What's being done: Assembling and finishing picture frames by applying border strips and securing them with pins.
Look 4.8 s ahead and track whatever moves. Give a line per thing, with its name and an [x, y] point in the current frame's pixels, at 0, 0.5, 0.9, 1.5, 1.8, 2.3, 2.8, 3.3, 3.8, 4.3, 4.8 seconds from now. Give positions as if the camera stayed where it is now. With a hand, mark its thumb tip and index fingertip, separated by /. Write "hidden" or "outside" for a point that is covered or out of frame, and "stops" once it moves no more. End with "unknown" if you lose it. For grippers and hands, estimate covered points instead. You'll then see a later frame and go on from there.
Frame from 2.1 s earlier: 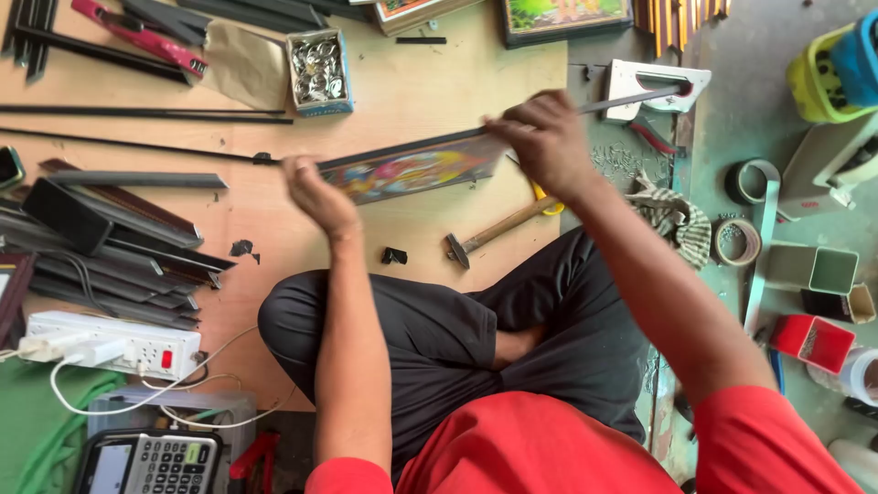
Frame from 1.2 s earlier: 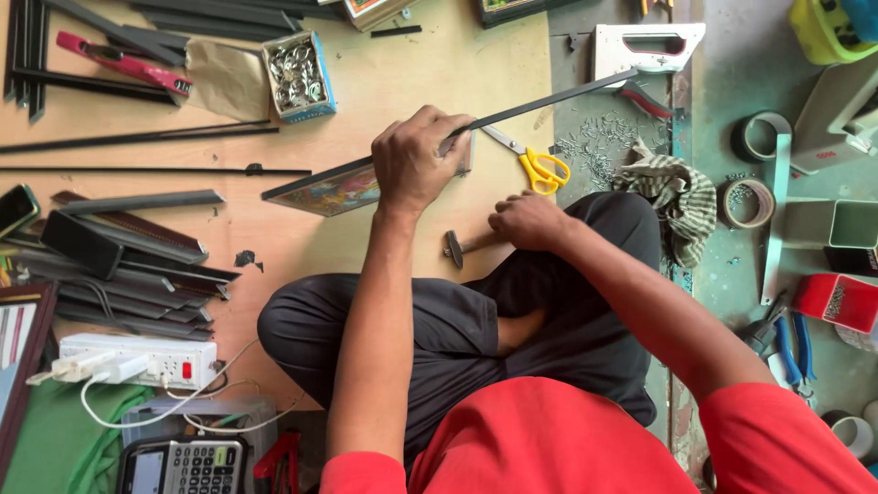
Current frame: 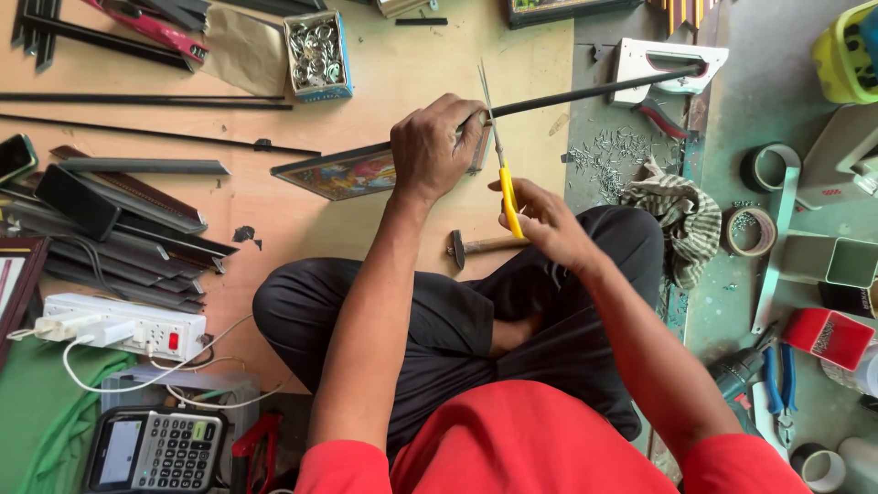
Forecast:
dark blue deity picture with yellow heart: [368, 173] [369, 170] [380, 169] [407, 166] [400, 167] [402, 173] [391, 171] [387, 173] [400, 171] [410, 167] [402, 167]
yellow-handled scissors: [503, 172] [543, 132] [573, 139] stops
wooden-handled hammer: [491, 246] [491, 246] [491, 246] [491, 246] [491, 246] [491, 246] [491, 246] [491, 246] [491, 246] [490, 225] [448, 157]
black border strip: [488, 113] [372, 152] [380, 155] [396, 151] [387, 151] [396, 155] [386, 153] [375, 158] [399, 153] [401, 154] [387, 155]
left hand: [481, 113]/[482, 109] [462, 120]/[478, 82] [467, 131]/[481, 91] [390, 158]/[384, 145] [388, 157]/[377, 144] [392, 160]/[382, 149] [386, 160]/[384, 154] [392, 162]/[391, 155] [398, 156]/[390, 150] stops
right hand: [508, 216]/[495, 190] [551, 168]/[554, 139] [502, 128]/[498, 119] [609, 189]/[625, 171] [631, 165]/[632, 157] [630, 144]/[630, 139] [395, 144]/[395, 139] [396, 154]/[393, 146] [457, 188]/[428, 173] [520, 222]/[510, 211] [485, 184]/[467, 147]

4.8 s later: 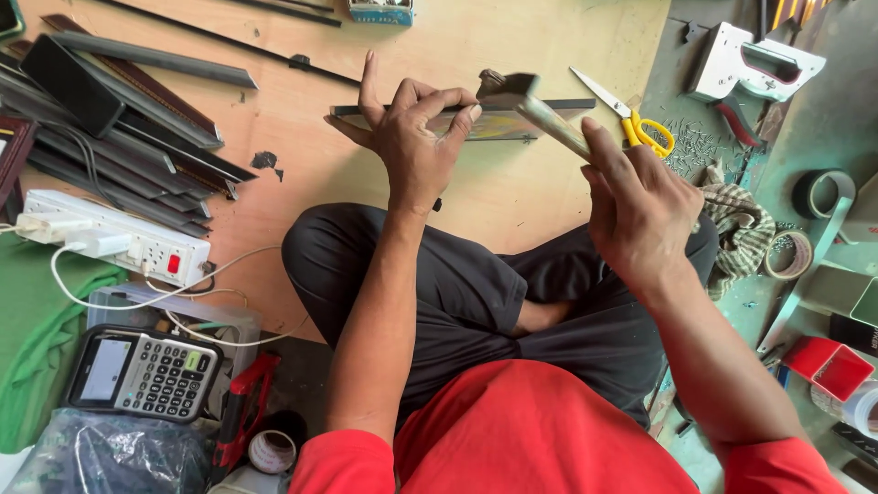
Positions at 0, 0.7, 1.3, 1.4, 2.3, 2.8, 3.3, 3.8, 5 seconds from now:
dark blue deity picture with yellow heart: [480, 125] [480, 127] [510, 112] [507, 115] [500, 112] [511, 114] [499, 115] [567, 110] [527, 116]
wooden-handled hammer: [560, 129] [540, 124] [565, 211] [556, 197] stops
black border strip: [466, 107] [470, 108] [486, 94] [505, 98] hidden hidden hidden hidden hidden
short black border strip: hidden hidden hidden hidden [859, 2] [817, 133] [744, 77] [560, 85] [530, 76]
left hand: [477, 108]/[472, 101] [463, 113]/[476, 104] [512, 102]/[478, 68] [534, 117]/[501, 76] [399, 90]/[399, 85] [426, 75]/[429, 71] [416, 78]/[425, 79] [403, 77]/[437, 49] [483, 79]/[509, 64]
right hand: [584, 168]/[585, 122] [578, 164]/[568, 118] [573, 220]/[572, 202] [588, 183]/[587, 169] [818, 107]/[823, 90] [794, 84]/[806, 72] [617, 85]/[614, 71] [428, 99]/[430, 74] [581, 82]/[572, 56]

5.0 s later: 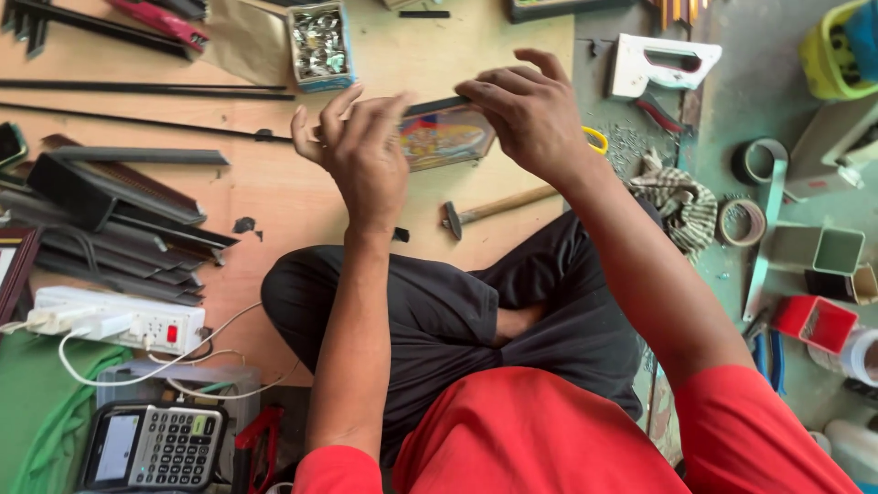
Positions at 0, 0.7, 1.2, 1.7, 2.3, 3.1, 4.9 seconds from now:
dark blue deity picture with yellow heart: [436, 139] [443, 137] [440, 140] [428, 144] [416, 142] [416, 146] hidden
short black border strip: [429, 106] [429, 109] [424, 115] [419, 119] [393, 124] [392, 125] hidden
left hand: [393, 115]/[409, 99] [417, 116]/[405, 109] [417, 119]/[405, 112] [414, 127]/[403, 116] [411, 124]/[404, 112] [413, 123]/[394, 100] unknown
right hand: [474, 102]/[459, 83] [602, 165]/[608, 156] [636, 137]/[640, 138] [435, 95]/[439, 90] [417, 114]/[415, 109] [421, 126]/[409, 119] [480, 191]/[484, 183]

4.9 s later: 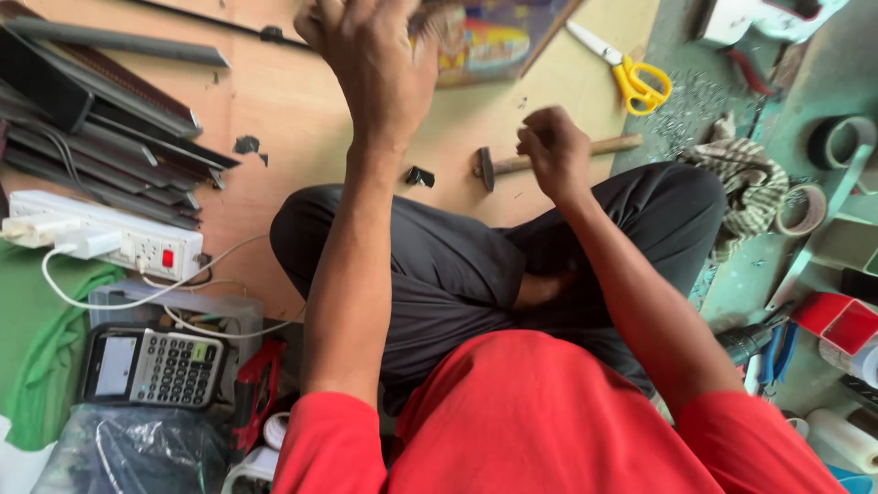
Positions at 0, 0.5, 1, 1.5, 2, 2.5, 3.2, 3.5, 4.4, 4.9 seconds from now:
dark blue deity picture with yellow heart: hidden [493, 86] [479, 86] [479, 91] [514, 78] [499, 79] [500, 76] [495, 75] outside outside
wooden-handled hammer: [528, 161] [528, 161] [528, 161] [528, 161] [534, 166] [565, 75] [552, 48] [549, 43] [533, 146] [550, 109]
short black border strip: hidden [485, 41] [459, 46] [455, 55] [505, 49] [463, 50] [474, 47] [484, 48] hidden hidden
right hand: [520, 133]/[526, 124] [532, 48]/[546, 39] [494, 38]/[495, 36] [505, 62]/[479, 42] [551, 170]/[536, 152] [630, 132]/[631, 84] [640, 98]/[640, 45] [614, 108]/[602, 55] [549, 158]/[550, 132] outside

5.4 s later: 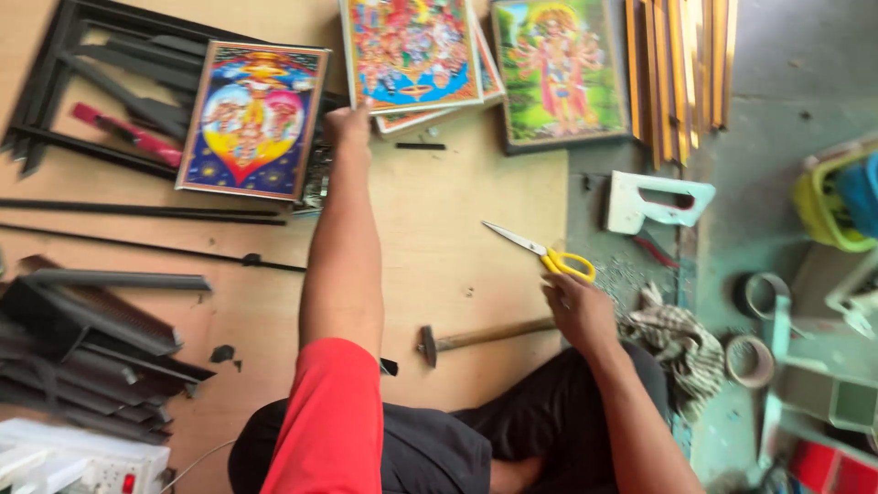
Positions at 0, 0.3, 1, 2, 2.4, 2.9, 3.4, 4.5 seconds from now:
light blue and orange deity picture: [409, 52] [423, 132] [428, 334] [430, 461] [430, 461] [430, 461] [430, 461] [446, 384]
long black border strip: [151, 248] [151, 248] [74, 275] [397, 307] [518, 341] [509, 349] [522, 311] [657, 400]
left hand: [377, 99]/[372, 113] [351, 125]/[354, 123] [268, 287]/[269, 265] [526, 316]/[523, 308] [391, 311]/[392, 297] [383, 329]/[380, 319] [373, 304]/[369, 295] [455, 295]/[434, 263]
right hand: [545, 290]/[546, 277] [541, 264]/[552, 239] [515, 283]/[514, 261] [727, 324]/[723, 287] unknown

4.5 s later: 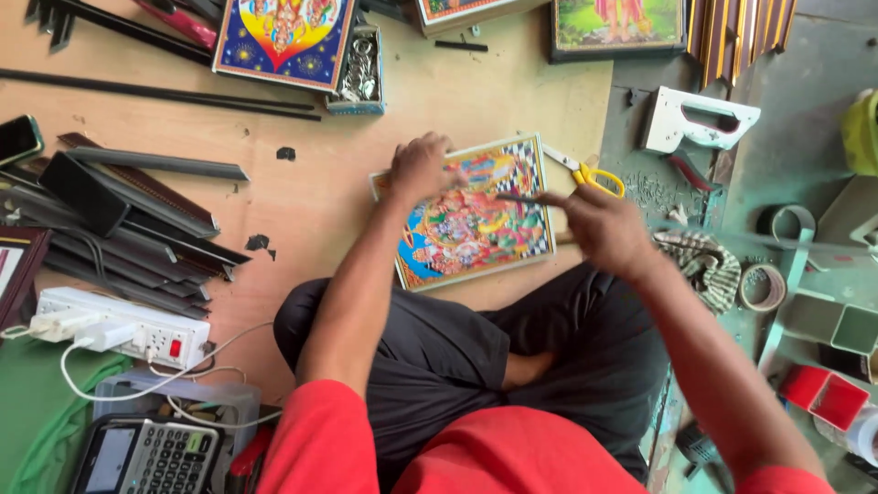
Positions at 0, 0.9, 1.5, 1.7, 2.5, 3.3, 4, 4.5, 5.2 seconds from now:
light blue and orange deity picture: [466, 213] [438, 231] [382, 213] [436, 210] [516, 229] [593, 160] [576, 207] [547, 223] [628, 220]
yellow-handled scissors: [584, 174] [584, 174] [584, 174] [584, 174] [584, 174] [568, 158] [570, 288] [572, 223] [591, 166]
long black border strip: [672, 224] [711, 177] [560, 179] [538, 176] [633, 180] [625, 177] [619, 161] [441, 170] [450, 178]
left hand: [470, 186]/[452, 153] [453, 166]/[448, 156] [355, 159]/[330, 133] [370, 161]/[345, 140] [469, 137]/[486, 110] [552, 177]/[553, 169] [568, 161]/[562, 159] [558, 164]/[557, 163] [525, 157]/[555, 116]
right hand: [563, 219]/[544, 190] [602, 174]/[595, 160] [422, 173]/[420, 160] [390, 172]/[389, 158] [546, 169]/[535, 162] [578, 187]/[588, 171] [565, 312]/[558, 310] [573, 268]/[560, 243] [564, 188]/[567, 171]

